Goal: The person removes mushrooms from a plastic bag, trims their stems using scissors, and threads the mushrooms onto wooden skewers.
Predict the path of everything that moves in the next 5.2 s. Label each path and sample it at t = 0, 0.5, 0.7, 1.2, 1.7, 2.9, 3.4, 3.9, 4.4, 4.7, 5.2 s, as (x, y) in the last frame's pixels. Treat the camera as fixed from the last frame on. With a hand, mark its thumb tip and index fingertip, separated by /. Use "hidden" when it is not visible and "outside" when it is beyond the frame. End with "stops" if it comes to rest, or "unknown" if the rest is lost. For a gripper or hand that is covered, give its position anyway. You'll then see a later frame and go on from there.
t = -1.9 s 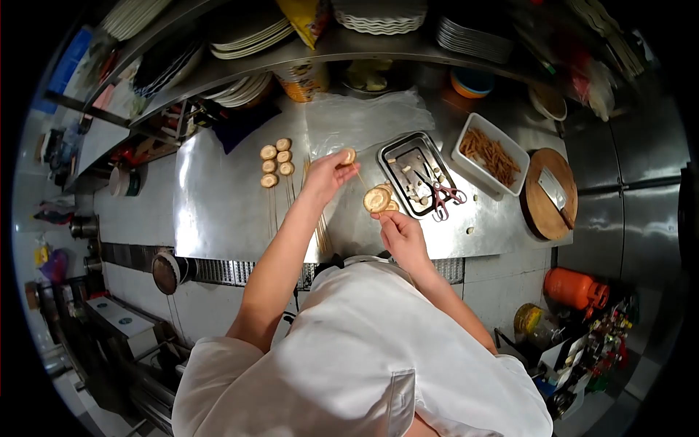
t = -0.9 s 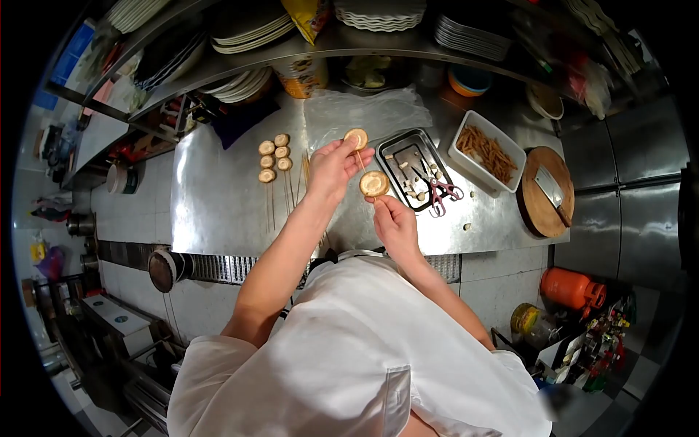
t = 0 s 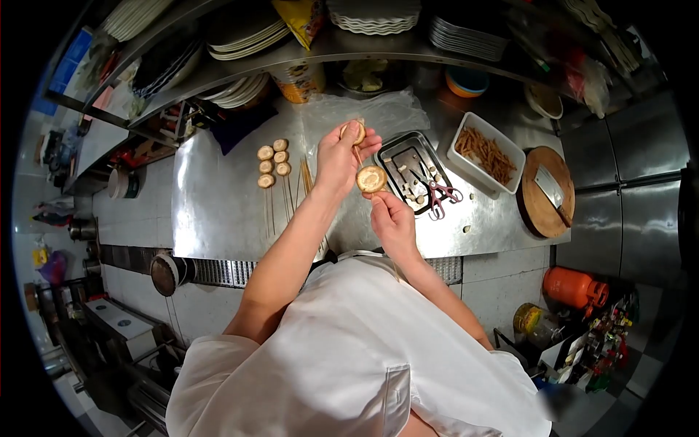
large pale brown mushroom: (371, 179) (375, 165) (377, 161) (429, 201) (422, 206) (370, 190) (360, 179) (277, 198) (235, 198) (227, 178) (238, 144)
small brown mushroom: (354, 132) (367, 141) (368, 137) (427, 183) (418, 188) (358, 171) (348, 162) (269, 183) (231, 183) (221, 162) (228, 125)
large brown mushroom: (380, 189) (380, 189) (380, 189) (380, 189) (383, 193) (342, 143) (335, 143) (249, 168) (201, 167) (187, 151) (190, 118)
wooden skewer: (370, 189) (373, 184) (375, 183) (427, 221) (423, 222) (374, 205) (367, 195) (296, 225) (244, 227) (241, 208) (258, 186)
wooden skewer: hidden hidden hidden hidden hidden hidden hidden hidden hidden (262, 174) (264, 190)
left hand: (354, 122)/(363, 123) (366, 130)/(375, 133) (367, 128)/(378, 132) (357, 193)/(357, 190) (378, 193)/(376, 181) (340, 140)/(347, 142) (323, 144)/(341, 142) (247, 171)/(267, 157) (214, 168)/(236, 159) (208, 148)/(221, 136) (210, 110)/(225, 96)
right hand: (373, 201)/(363, 198) (372, 189)/(362, 187) (376, 181)/(367, 179) (426, 216)/(416, 215) (422, 222)/(411, 221) (374, 209)/(363, 210) (368, 199)/(366, 193) (314, 195)/(318, 197) (309, 193)/(314, 196) (267, 195)/(270, 195) (275, 234)/(277, 233)

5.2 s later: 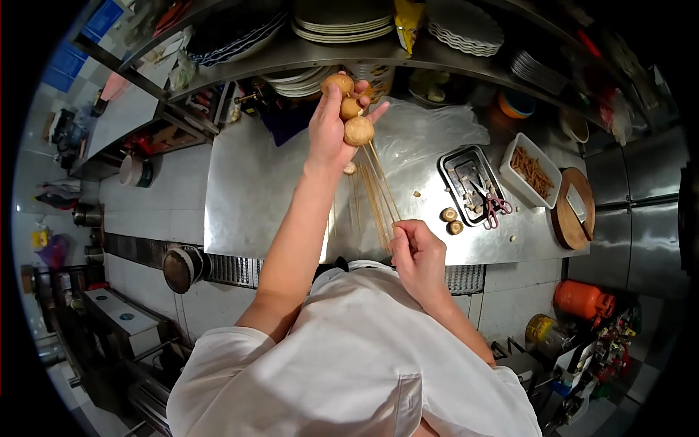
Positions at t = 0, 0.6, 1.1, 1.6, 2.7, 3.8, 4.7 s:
large pale brown mushroom: (358, 131) (381, 135) (382, 136) (389, 138) (389, 148) (385, 147) (393, 144)
small brown mushroom: (349, 108) (371, 111) (370, 111) (378, 111) (377, 118) (372, 113) (382, 110)
large brown mushroom: (339, 85) (360, 86) (359, 86) (367, 83) (368, 88) (359, 82) (370, 78)
wooden skewer: (378, 180) (397, 183) (395, 182) (400, 180) (399, 189) (396, 186) (406, 186)
wooden skewer: (387, 186) (407, 189) (407, 186) (407, 178) (406, 188) (404, 184) (411, 183)
left hand: (330, 87)/(349, 77) (357, 87)/(373, 79) (354, 89)/(373, 77) (359, 89)/(382, 73) (342, 80)/(385, 74) (346, 95)/(376, 74) (351, 88)/(386, 67)
right hand: (397, 233)/(397, 232) (412, 233)/(414, 230) (408, 224)/(412, 223) (407, 209)/(410, 207) (406, 227)/(408, 223) (407, 213)/(401, 210) (412, 223)/(409, 220)

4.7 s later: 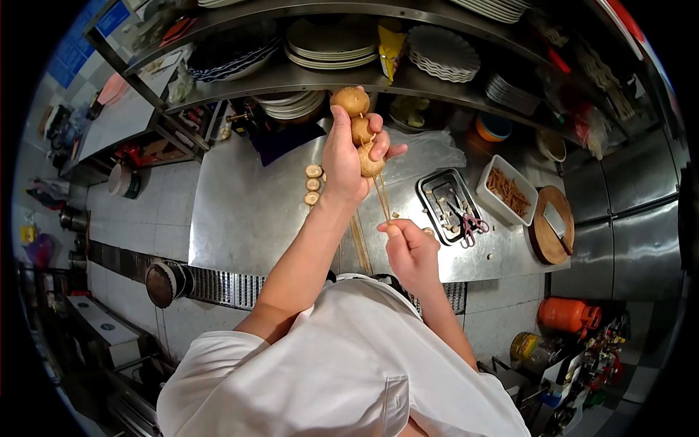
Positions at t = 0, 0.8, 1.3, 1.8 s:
left hand: (334, 109)/(365, 92) (328, 102)/(361, 86) (319, 97)/(357, 78) (330, 109)/(362, 91)
right hand: (386, 233)/(383, 231) (400, 231)/(382, 241) (395, 241)/(393, 237) (392, 236)/(389, 233)

